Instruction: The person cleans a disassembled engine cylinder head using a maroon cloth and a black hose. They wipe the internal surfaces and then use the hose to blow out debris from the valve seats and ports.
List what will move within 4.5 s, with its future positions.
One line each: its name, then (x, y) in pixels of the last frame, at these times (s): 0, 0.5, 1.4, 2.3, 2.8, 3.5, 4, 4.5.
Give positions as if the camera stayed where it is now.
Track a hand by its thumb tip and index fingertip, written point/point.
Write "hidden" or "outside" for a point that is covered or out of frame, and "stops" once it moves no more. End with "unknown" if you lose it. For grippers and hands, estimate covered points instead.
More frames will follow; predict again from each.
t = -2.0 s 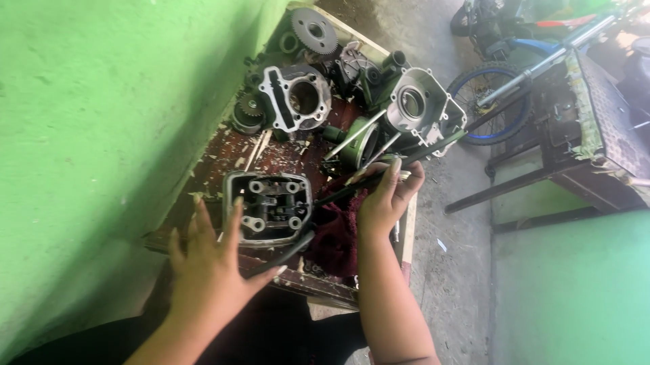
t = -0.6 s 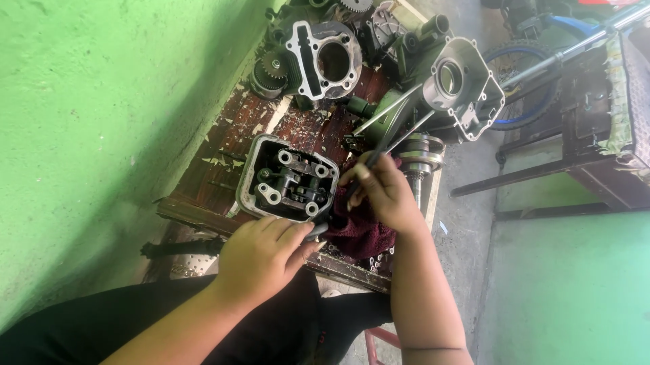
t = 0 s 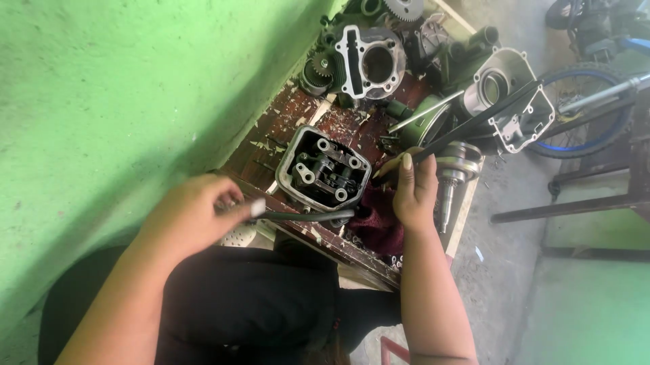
engine cylinder head with attached pipe: (324, 173) (321, 170) (323, 172) (308, 150) (306, 153) (316, 158) stops
long black hose: (457, 133) (461, 140) (470, 142) (472, 138) (470, 148) (435, 132) (420, 122) (418, 117)
left hand: (251, 209)/(235, 203) (247, 224)/(224, 204) (347, 221)/(328, 217) (307, 124)/(284, 137) (289, 128)/(267, 151) (311, 153)/(284, 171) stops
right hand: (409, 158)/(403, 153) (422, 155)/(414, 150) (419, 158)/(416, 152) (421, 155)/(417, 149) (417, 159)/(417, 153) (371, 163)/(380, 156) (359, 162)/(369, 156) (351, 172)/(364, 163)

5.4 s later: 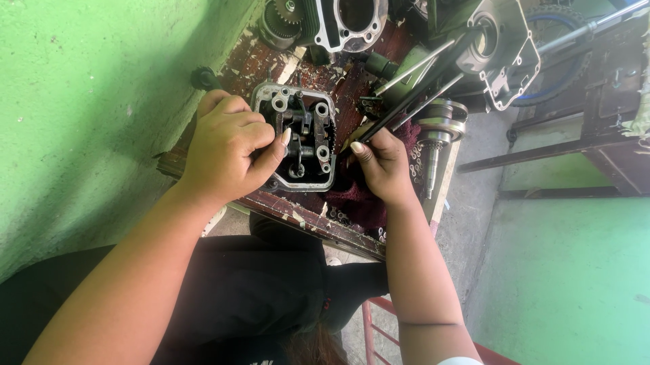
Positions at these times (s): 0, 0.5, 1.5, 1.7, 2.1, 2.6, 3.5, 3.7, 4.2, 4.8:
long black hose: (416, 93) (476, 94) (464, 107) (420, 106) (422, 100) (444, 120) (436, 122) (434, 118) (439, 110) (425, 110)
left hand: (286, 131)/(259, 156) (275, 127)/(249, 142) (266, 128)/(223, 79) (268, 128)/(221, 77) (265, 130)/(220, 77) (267, 132)/(220, 76) stops
right hand: (352, 146)/(350, 145) (366, 138)/(378, 132) (361, 147)/(373, 139) (342, 157)/(348, 143) (341, 155)/(346, 145) (357, 151)/(359, 144) (343, 156)/(348, 148) (343, 153)/(348, 145) (349, 152)/(351, 142) (346, 156)/(350, 148)

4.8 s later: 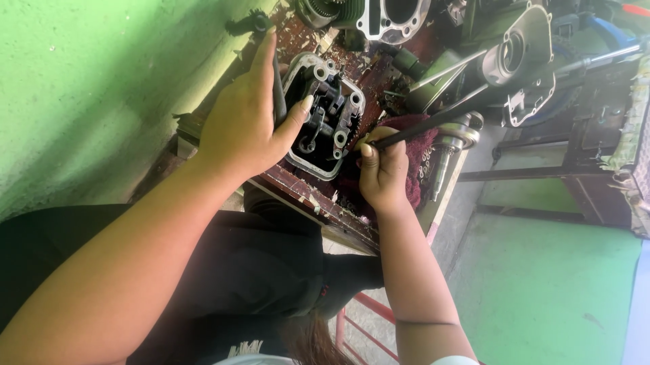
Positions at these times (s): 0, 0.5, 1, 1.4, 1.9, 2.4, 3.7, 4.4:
long black hose: (452, 113) (453, 117) (454, 115) (452, 134) (447, 165) (447, 161) (454, 117) (448, 120)
left hand: (304, 100)/(269, 31) (303, 99)/(271, 32) (304, 98)/(271, 32) (305, 103)/(271, 31) (305, 102)/(271, 32) (306, 102)/(272, 31) (292, 86)/(266, 29) (293, 82)/(266, 28)
right hand: (366, 144)/(371, 137) (361, 147)/(368, 138) (359, 152)/(366, 143) (357, 156)/(367, 145) (350, 162)/(358, 152) (354, 161)/(361, 153) (366, 148)/(373, 140) (354, 155)/(360, 148)

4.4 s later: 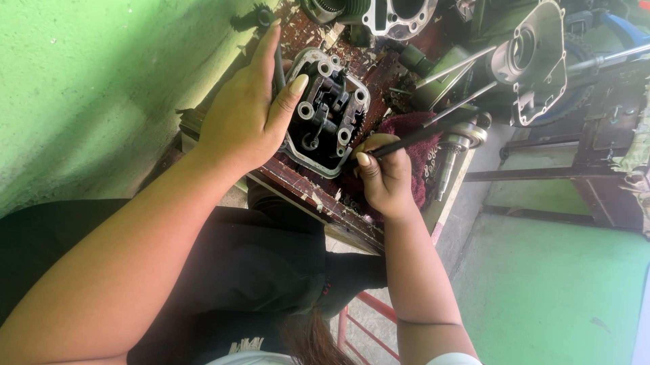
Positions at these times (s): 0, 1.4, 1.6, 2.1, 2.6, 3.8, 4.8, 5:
long black hose: (457, 120) (457, 111) (451, 117) (450, 115) (463, 125) (462, 126) (456, 157) (454, 162)

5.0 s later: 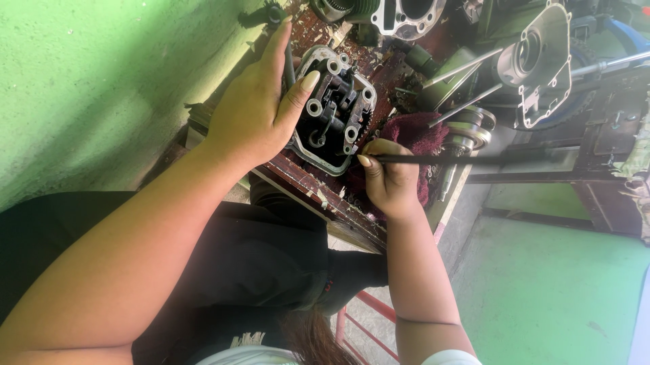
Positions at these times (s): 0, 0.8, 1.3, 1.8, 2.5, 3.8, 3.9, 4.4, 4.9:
long black hose: (462, 160) (473, 134) (468, 148) (479, 133) (479, 144) (478, 138) (477, 139) (476, 139) (473, 129)
right hand: (361, 156)/(369, 148) (360, 161)/(366, 156) (355, 168)/(362, 162) (365, 160)/(374, 153) (362, 162)/(371, 155) (360, 163)/(369, 157) stops

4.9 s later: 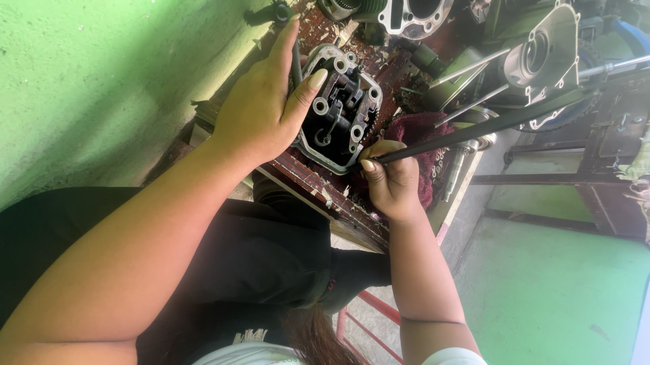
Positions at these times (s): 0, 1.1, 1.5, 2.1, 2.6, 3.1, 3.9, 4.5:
long black hose: (477, 131) (471, 142) (470, 164) (471, 140) (495, 206) (481, 195) (478, 169) (477, 152)
left hand: (315, 76)/(291, 20) (315, 78)/(288, 20) (314, 78)/(286, 21) (325, 90)/(294, 20) (353, 131)/(301, 48) (346, 119)/(303, 60) (344, 116)/(299, 61) (343, 118)/(297, 60)
right hand: (364, 160)/(370, 155) (356, 166)/(364, 159) (353, 166)/(365, 158) (349, 162)/(367, 159) (410, 170)/(423, 178) (379, 165)/(394, 169) (370, 157)/(389, 156) (377, 154)/(393, 153)

